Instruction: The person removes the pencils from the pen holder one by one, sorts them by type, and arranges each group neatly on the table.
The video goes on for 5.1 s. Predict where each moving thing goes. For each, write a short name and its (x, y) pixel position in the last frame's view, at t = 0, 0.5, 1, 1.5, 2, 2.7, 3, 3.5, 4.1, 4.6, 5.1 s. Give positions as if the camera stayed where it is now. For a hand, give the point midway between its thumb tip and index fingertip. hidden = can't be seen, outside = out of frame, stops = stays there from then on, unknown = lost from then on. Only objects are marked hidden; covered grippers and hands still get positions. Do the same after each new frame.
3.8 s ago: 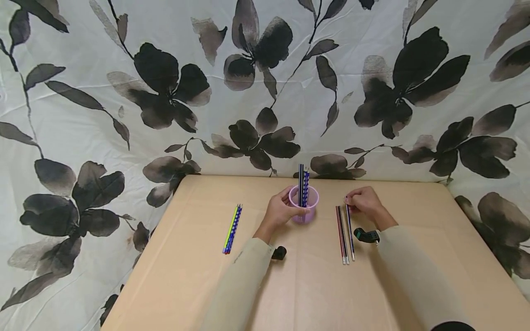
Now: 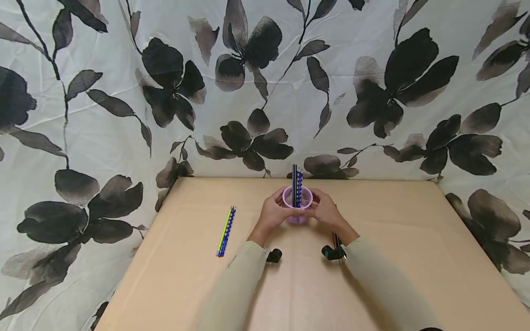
blue pencil with white dots: hidden hidden hidden hidden hidden (309, 190) (301, 189) (293, 179) (261, 188) (242, 200) (231, 214)
left hand: (298, 200) (297, 199) (289, 189) (293, 182) (300, 183) (309, 192) (301, 185) (289, 165) (259, 176) (240, 188) (231, 202)

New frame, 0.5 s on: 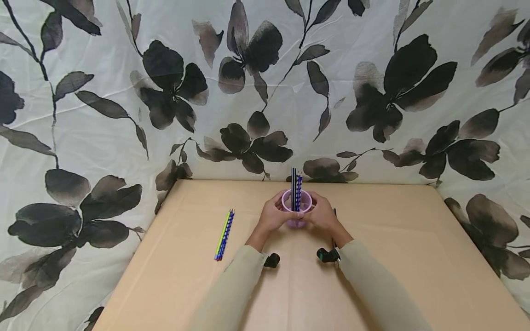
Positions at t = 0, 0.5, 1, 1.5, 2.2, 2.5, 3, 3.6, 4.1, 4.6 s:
blue pencil with white dots: hidden hidden hidden hidden (309, 193) (300, 192) (292, 182) (260, 191) (241, 203) (230, 216)
left hand: (296, 202) (288, 191) (292, 185) (299, 186) (308, 195) (300, 188) (288, 168) (258, 179) (239, 191) (230, 205)

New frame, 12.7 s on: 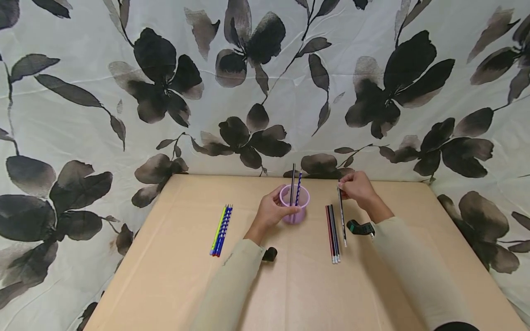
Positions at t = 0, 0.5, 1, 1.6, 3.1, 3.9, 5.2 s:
black pencil with eraser: (342, 215) (340, 226) (340, 233) (340, 230) (338, 233) (337, 236) hidden
left hand: (290, 197) (290, 196) (291, 197) (292, 195) (293, 196) (292, 195) (305, 187)
right hand: (338, 185) (338, 199) (336, 206) (335, 205) (332, 203) (300, 200) (298, 201)

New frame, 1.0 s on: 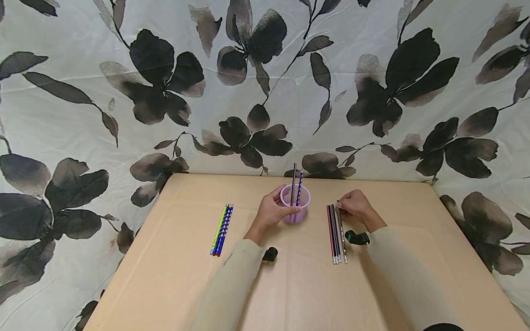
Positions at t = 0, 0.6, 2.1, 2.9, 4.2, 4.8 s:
left hand: (292, 197) (293, 195) (294, 196) (293, 195) (306, 187) (299, 170)
right hand: (337, 206) (336, 205) (333, 203) (301, 200) (299, 201) (296, 201)

